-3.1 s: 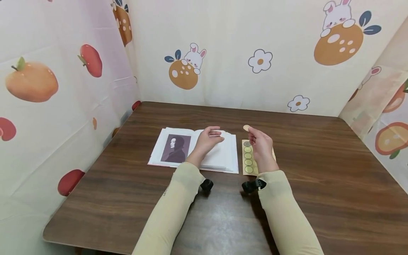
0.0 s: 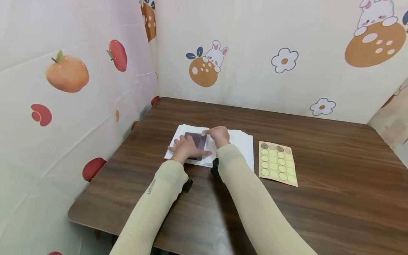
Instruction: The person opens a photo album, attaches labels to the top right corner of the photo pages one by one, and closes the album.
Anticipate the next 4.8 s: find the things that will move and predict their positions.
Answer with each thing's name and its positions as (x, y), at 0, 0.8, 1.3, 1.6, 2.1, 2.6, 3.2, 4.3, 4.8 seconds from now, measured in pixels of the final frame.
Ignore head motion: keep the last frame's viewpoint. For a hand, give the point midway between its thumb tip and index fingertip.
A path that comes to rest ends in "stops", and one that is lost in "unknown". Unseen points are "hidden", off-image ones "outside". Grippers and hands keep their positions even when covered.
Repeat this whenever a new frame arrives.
left hand: (198, 146) (199, 146) (199, 147) (199, 146) (198, 147) (199, 147) (199, 146) (182, 136) (176, 136)
right hand: (206, 133) (208, 136) (210, 135) (212, 133) (204, 135) (204, 135) (211, 127) (241, 129) (253, 132)

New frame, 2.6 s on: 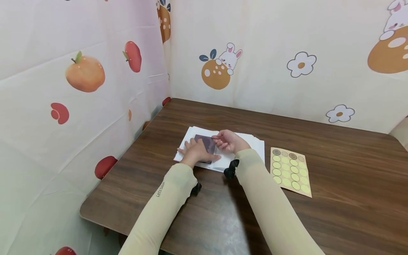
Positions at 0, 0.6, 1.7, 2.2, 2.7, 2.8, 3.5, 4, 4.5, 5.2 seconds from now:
white photo album: (219, 150) (219, 150) (219, 150) (219, 150) (219, 150) (219, 150) (221, 150) (226, 150) (238, 152) hidden
left hand: (209, 150) (209, 149) (192, 138) (187, 138) (185, 138) (184, 138) (188, 132) (198, 130) (223, 128) unknown
right hand: (215, 138) (222, 130) (253, 133) (266, 137) (268, 145) (269, 145) (271, 145) (271, 147) (274, 150) unknown

